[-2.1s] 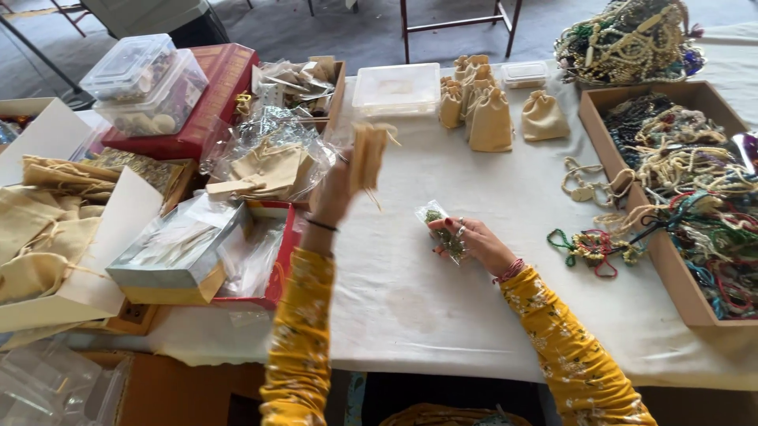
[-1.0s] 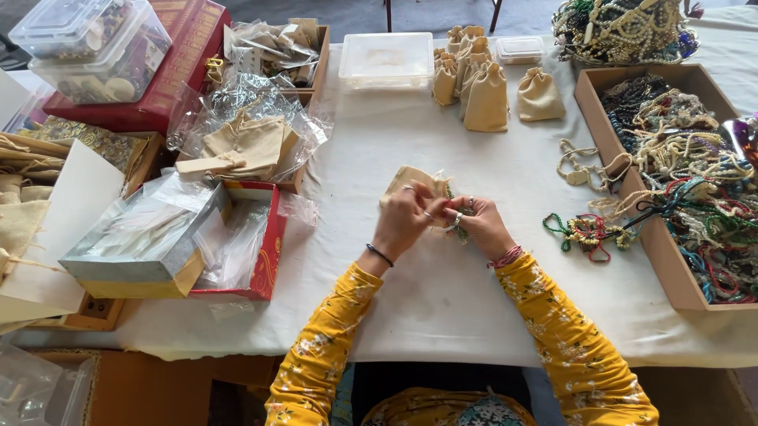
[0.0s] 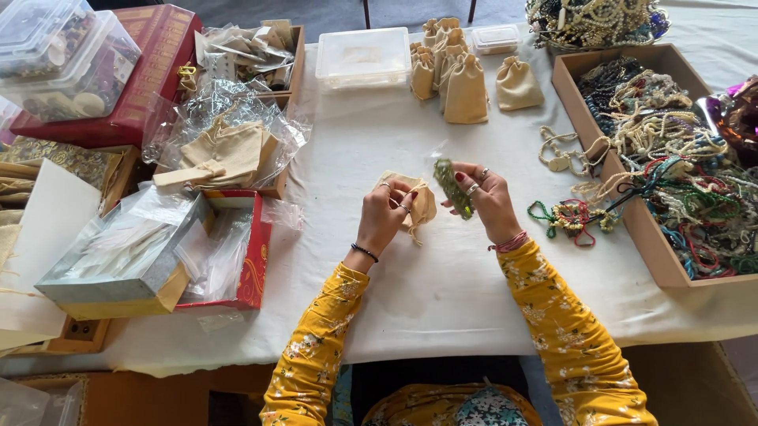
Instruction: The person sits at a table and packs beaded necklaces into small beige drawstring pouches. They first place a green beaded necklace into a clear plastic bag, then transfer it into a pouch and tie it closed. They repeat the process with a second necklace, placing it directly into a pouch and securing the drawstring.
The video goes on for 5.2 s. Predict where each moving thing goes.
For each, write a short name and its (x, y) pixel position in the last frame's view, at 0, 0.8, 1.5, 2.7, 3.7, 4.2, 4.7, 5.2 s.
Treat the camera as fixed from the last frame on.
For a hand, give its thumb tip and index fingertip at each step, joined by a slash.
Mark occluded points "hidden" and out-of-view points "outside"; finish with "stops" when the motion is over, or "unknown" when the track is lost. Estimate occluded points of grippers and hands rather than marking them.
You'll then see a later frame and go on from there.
beige drawstring pouch: (411, 198) (394, 191) (376, 190) (396, 180) (380, 205) (402, 210) (408, 238) (425, 245)
green bead necklace in clear bag: (452, 187) (433, 208) (430, 208) (426, 207) hidden hidden hidden hidden
left hand: (413, 193)/(408, 192) (424, 201)/(419, 200) (416, 194)/(411, 193) (415, 200)/(416, 192) (418, 199)/(420, 192) (402, 193)/(397, 193) (423, 222)/(415, 217) (425, 208)/(434, 224)
right hand: (463, 177)/(455, 164) (437, 206)/(438, 199) (435, 206)/(425, 192) (435, 209)/(425, 193) (433, 223)/(420, 193) (427, 214)/(419, 194) (441, 208)/(432, 196) (436, 217)/(437, 209)

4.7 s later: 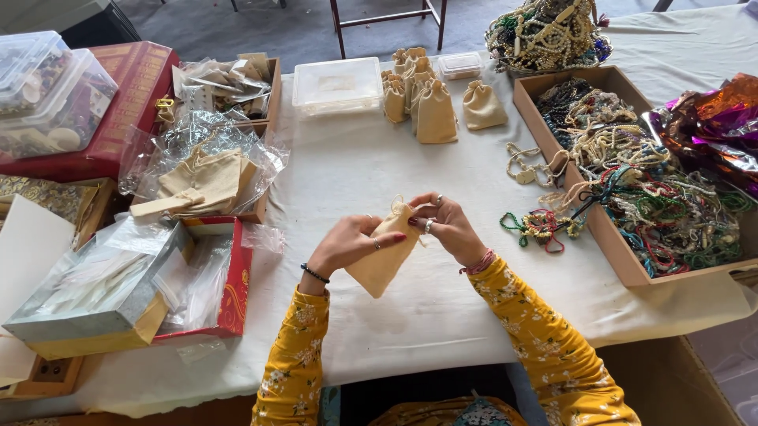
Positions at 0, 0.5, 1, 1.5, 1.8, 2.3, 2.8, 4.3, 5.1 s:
beige drawstring pouch: (385, 252) (401, 258) (401, 255) (393, 239) (393, 235) (400, 227) (401, 206) (438, 109) (488, 107)
left hand: (398, 235)/(391, 231) (401, 222)/(409, 237) (401, 215)/(409, 224) (369, 196)/(391, 196) (333, 189)/(346, 201) (334, 196)/(348, 208) (395, 215)/(391, 200) (405, 224)/(393, 200) (405, 225)/(391, 201)
right hand: (416, 221)/(407, 210) (411, 231)/(412, 223) (410, 223)/(406, 227) (422, 217)/(411, 216) (450, 209)/(433, 214) (416, 232)/(413, 205) (412, 221)/(416, 194) (453, 122)/(453, 106) (502, 112)/(504, 103)

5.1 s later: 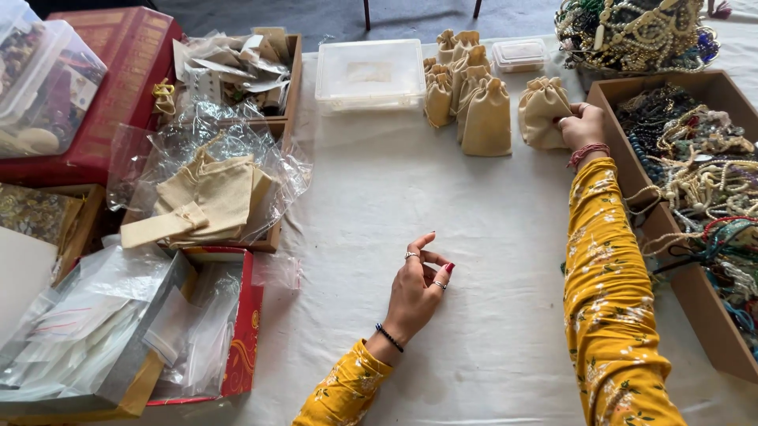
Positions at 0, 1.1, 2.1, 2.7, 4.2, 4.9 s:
beige drawstring pouch: (544, 115) (522, 103) (525, 122) stops
cream bead necklace with pendant: (593, 198) (593, 198) (593, 198) (593, 198) (576, 194) (441, 318)
left hand: (448, 268)/(431, 236) (448, 269)/(432, 237) (439, 279)/(417, 241) (440, 279)/(417, 242) (447, 282)/(422, 241) (434, 278)/(429, 264)
right hand: (558, 120)/(561, 109) (540, 110)/(565, 81) (748, 224)/(750, 211) (737, 206)/outside (574, 216)/(577, 208) (453, 296)/(447, 282)

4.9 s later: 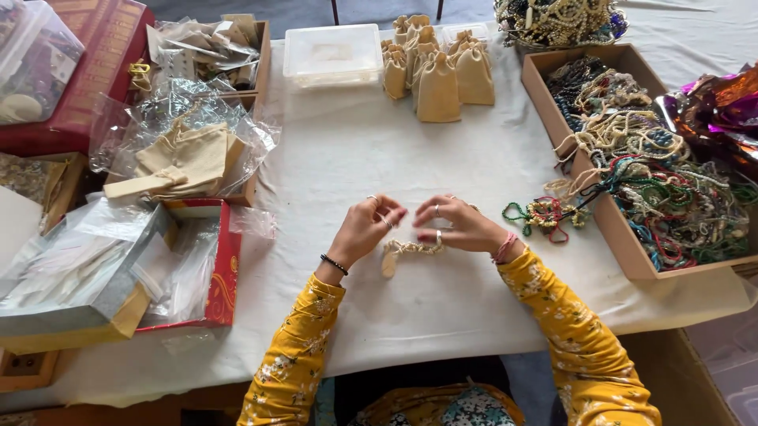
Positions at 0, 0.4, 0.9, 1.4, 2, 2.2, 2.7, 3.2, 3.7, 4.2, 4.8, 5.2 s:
cream bead necklace with pendant: (411, 246) (419, 239) (408, 211) (412, 195) (417, 207) (411, 206) (410, 208) stops
small clear plastic bag: hidden hidden hidden hidden hidden hidden hidden hidden (101, 221) (384, 186) (412, 216) (418, 221)
left hand: (404, 214)/(401, 205) (405, 242)/(399, 234) (360, 183)/(372, 178) (354, 179)/(362, 173) (364, 211)/(353, 200) (346, 217)/(326, 198) (226, 290)/(215, 286) (200, 260)/(175, 261) (143, 248)/(124, 231) (371, 195)/(370, 195) (410, 218)/(380, 174) (424, 240)/(421, 199)
right hand: (421, 228)/(415, 216) (427, 224)/(425, 222) (452, 208)/(449, 208) (463, 194)/(461, 183) (479, 184)/(471, 181) (471, 192)/(468, 187) (464, 198)/(462, 190) (465, 198)/(462, 189) (468, 199)/(463, 188) (427, 220)/(420, 199) (428, 210)/(422, 212) (425, 215)/(421, 219)

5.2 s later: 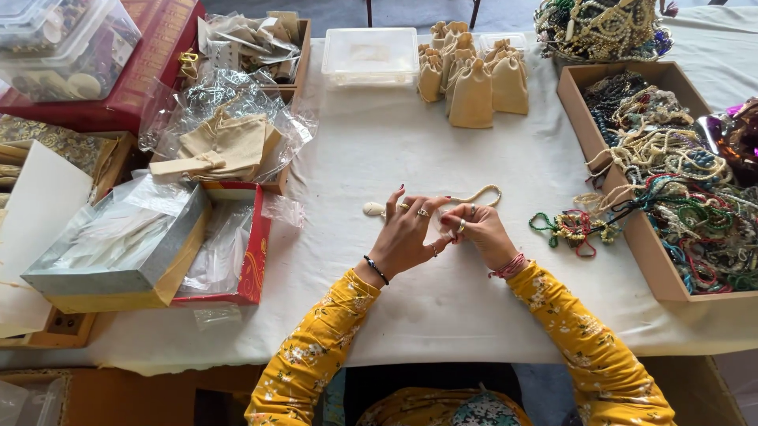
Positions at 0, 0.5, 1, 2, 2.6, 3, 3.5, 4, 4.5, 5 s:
cream bead necklace with pendant: (436, 202) (436, 202) (436, 202) (436, 202) (443, 212) (459, 209) (453, 213) (451, 216) (447, 216) (443, 210)
small clear plastic bag: (443, 221) (441, 226) (456, 202) (425, 220) (405, 212) (415, 218) (419, 216) (428, 223) (416, 212) (424, 216)
left hand: (449, 241)/(448, 199) (440, 236)/(448, 203) (371, 180)/(355, 148) (435, 233)/(426, 184) (418, 224)/(405, 186) (418, 241)/(416, 186) (423, 236)/(423, 193) (440, 238)/(431, 186) (418, 219)/(425, 194) (439, 231)/(432, 187)
right hand: (451, 216)/(446, 220) (446, 229)/(433, 220) (444, 197)/(441, 185) (432, 211)/(426, 203) (428, 242)/(419, 209) (427, 228)/(425, 214) (440, 215)/(426, 202) (441, 219)/(428, 209) (436, 233)/(431, 202) (448, 213)/(437, 206)

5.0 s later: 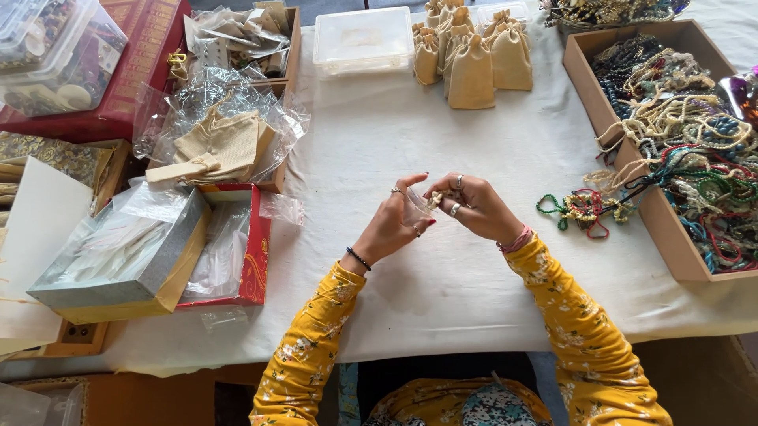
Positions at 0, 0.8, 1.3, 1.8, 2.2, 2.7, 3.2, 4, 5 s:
cream bead necklace with pendant: (434, 201) (433, 215) (427, 220) (428, 221) (424, 214) (430, 217) (425, 218) (422, 227) (441, 213)
small clear plastic bag: (418, 207) (427, 218) (424, 222) (424, 222) (420, 214) (427, 218) (422, 218) (418, 231) (429, 221)
left hand: (434, 222)/(425, 177) (437, 224)/(436, 207) (418, 199)/(432, 216) (427, 212)/(432, 216) (425, 209)/(433, 198) (440, 229)/(437, 203) (434, 232)/(434, 188) (415, 197)/(441, 224) (439, 230)/(451, 226)
right hand: (442, 203)/(430, 196) (446, 200)/(440, 189) (443, 211)/(430, 201) (454, 208)/(430, 185) (441, 218)/(426, 198) (446, 201)/(436, 195) (435, 212)/(432, 206) (442, 228)/(421, 209) (445, 205)/(436, 199)

